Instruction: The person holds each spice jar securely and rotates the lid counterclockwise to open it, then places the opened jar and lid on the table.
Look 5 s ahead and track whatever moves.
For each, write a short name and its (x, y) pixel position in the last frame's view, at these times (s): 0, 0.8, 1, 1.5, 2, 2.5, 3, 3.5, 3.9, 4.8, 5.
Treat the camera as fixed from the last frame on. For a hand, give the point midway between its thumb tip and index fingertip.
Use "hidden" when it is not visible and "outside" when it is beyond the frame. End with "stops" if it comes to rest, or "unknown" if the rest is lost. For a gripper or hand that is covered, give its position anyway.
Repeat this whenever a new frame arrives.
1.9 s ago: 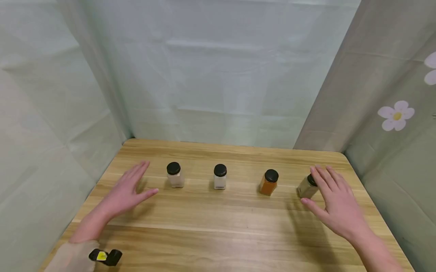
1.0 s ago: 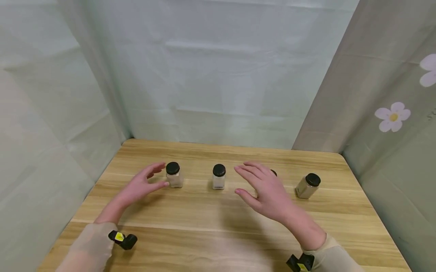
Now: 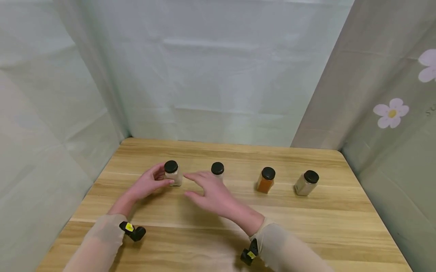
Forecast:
right hand: (176, 184) (166, 166) (164, 165) (162, 165) stops

